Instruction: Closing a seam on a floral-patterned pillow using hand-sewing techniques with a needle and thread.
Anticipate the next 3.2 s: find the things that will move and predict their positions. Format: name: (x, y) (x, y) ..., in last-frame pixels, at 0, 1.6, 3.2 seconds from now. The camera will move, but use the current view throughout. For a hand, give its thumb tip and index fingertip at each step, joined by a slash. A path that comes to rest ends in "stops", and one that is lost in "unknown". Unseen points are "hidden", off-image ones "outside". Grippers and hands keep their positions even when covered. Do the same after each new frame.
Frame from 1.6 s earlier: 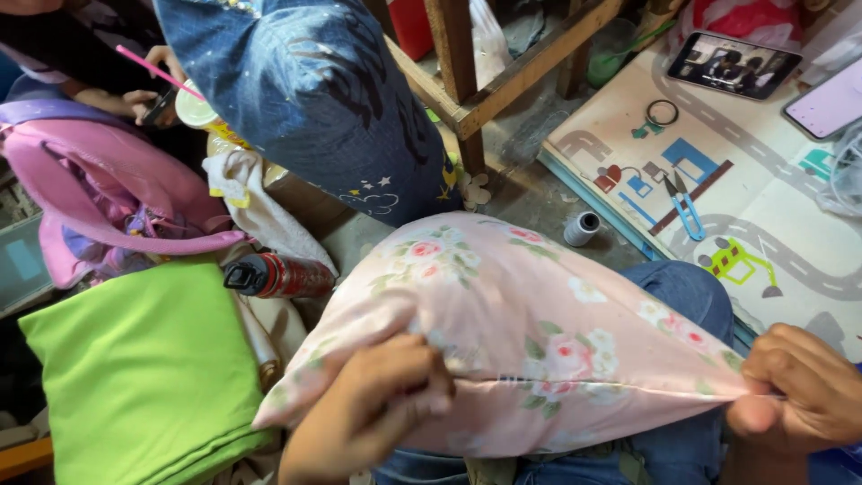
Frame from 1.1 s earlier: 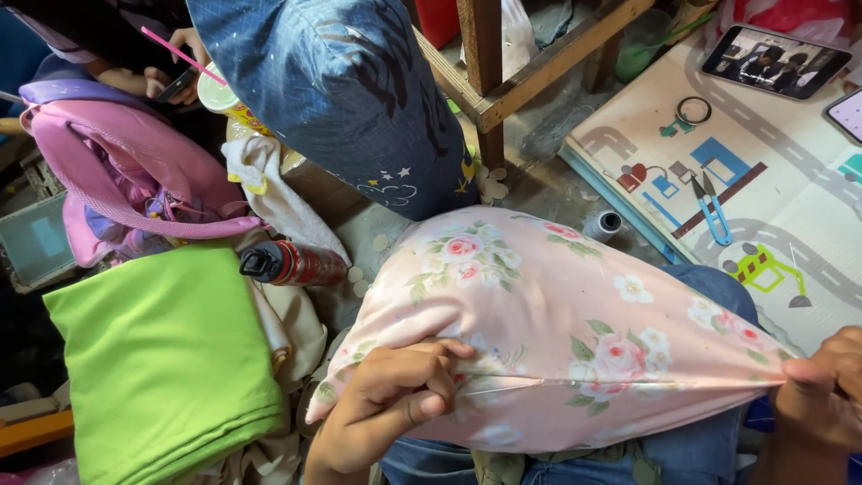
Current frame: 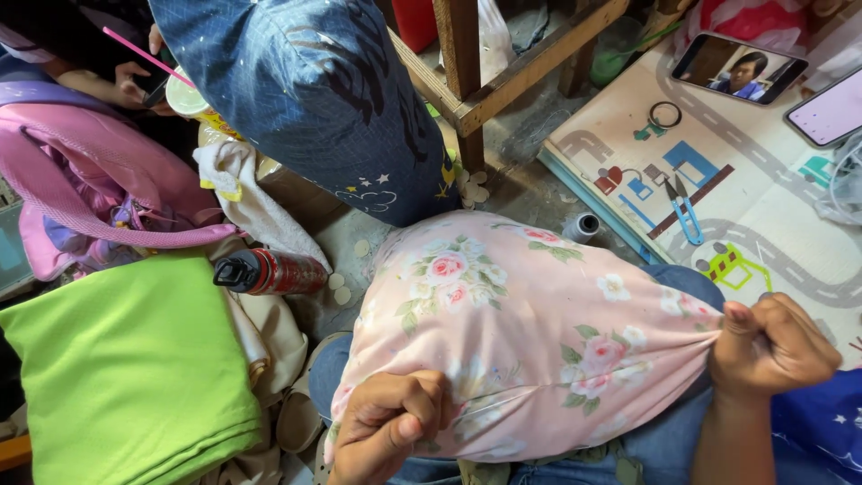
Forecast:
pink floral pillow: (512, 344) (504, 353) (501, 361)
sewing needle with white thread: (707, 337) (752, 427) (734, 419)
left hand: (415, 421)/(418, 441) (430, 457)/(418, 454) (437, 479)/(434, 474)
right hand: (731, 293)/(746, 340) (842, 421)/(829, 400) unknown

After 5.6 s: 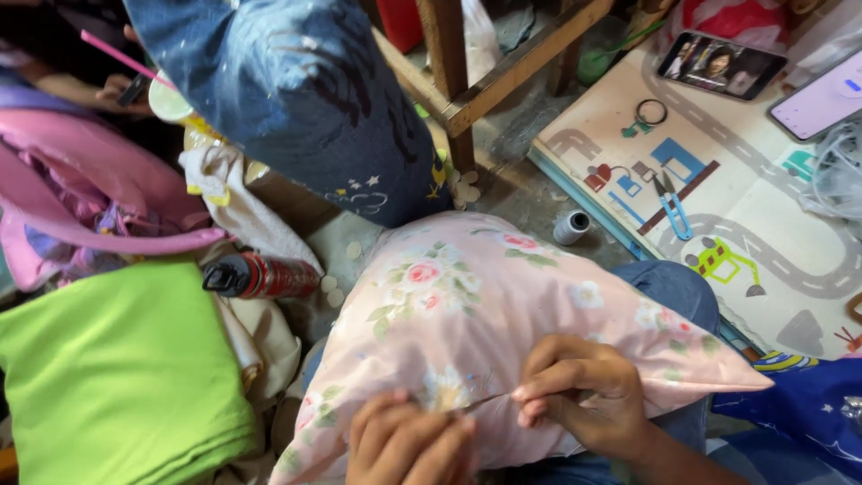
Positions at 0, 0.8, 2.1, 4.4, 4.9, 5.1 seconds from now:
pink floral pillow: (498, 348) (461, 331) (461, 329) (493, 333) (484, 341) (484, 341)
left hand: (475, 433)/(471, 422) (424, 398)/(425, 379) (425, 408)/(425, 392) unknown
right hand: (525, 405)/(523, 401) (525, 398)/(532, 400) (507, 393)/(515, 394) (567, 377)/(552, 355) (570, 354)/(561, 353) (583, 337)/(564, 339)

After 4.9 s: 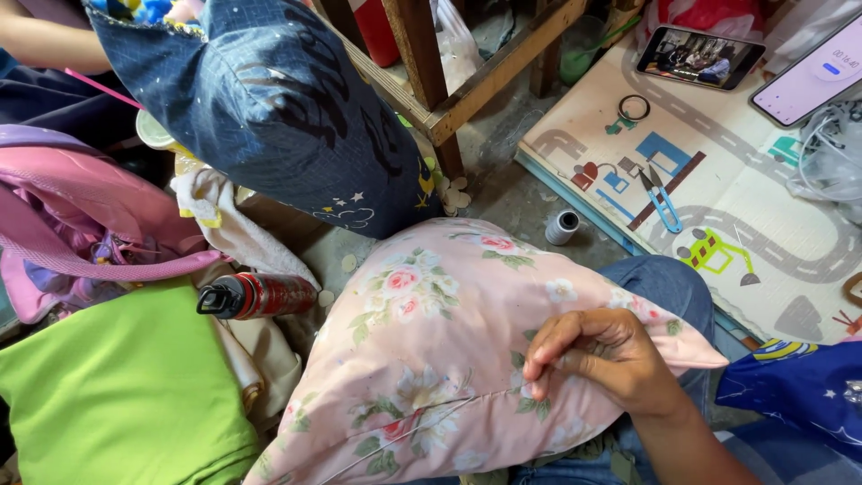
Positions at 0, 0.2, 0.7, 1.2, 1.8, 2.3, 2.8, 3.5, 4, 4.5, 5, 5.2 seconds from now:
pink floral pillow: (469, 353) (469, 353) (475, 351) (466, 351) (451, 355) (446, 351) stops
sewing needle with white thread: hidden hidden (530, 477) (518, 437) (496, 407) (487, 409) (480, 409) (474, 408) (473, 404) (481, 405) stops
right hand: (554, 360)/(544, 360) (566, 342)/(547, 345) (526, 463)/(538, 440) (524, 453)/(529, 445) (506, 416)/(506, 409) (505, 423)/(498, 411) (496, 420)/(493, 409) (491, 420)/(485, 407) (491, 423)/(481, 406) (508, 412)/(488, 398) (502, 417)/(489, 407) (500, 418)/(489, 409)

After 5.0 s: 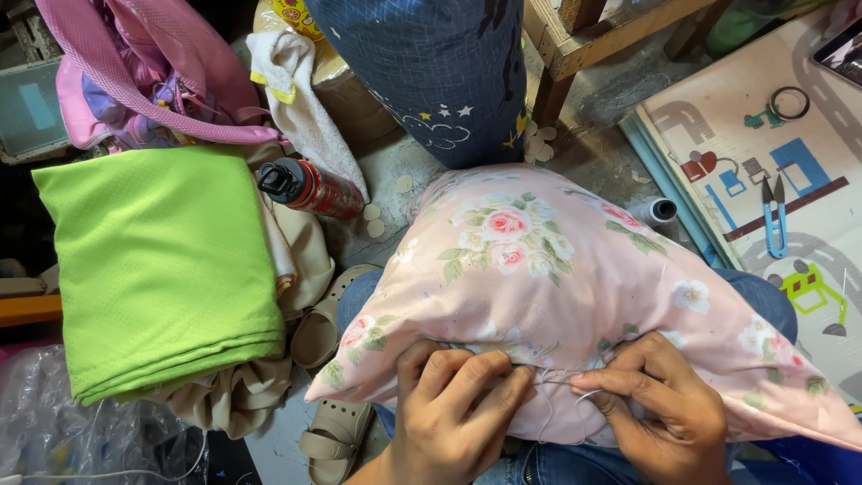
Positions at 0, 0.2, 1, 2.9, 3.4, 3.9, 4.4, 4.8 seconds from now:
pink floral pillow: (555, 307) (555, 307) (561, 313) (586, 319) (577, 320) (580, 329) (569, 334) (541, 307)
sewing needle with white thread: (563, 383) (563, 383) (553, 389) hidden hidden (505, 415) (566, 477) (602, 386)
right hand: (584, 396)/(577, 382) (581, 396)/(576, 385) (567, 400)/(569, 392) (724, 391)/(736, 375) (736, 366)/(742, 374) (643, 421)/(681, 405) outside (578, 387)/(602, 382)

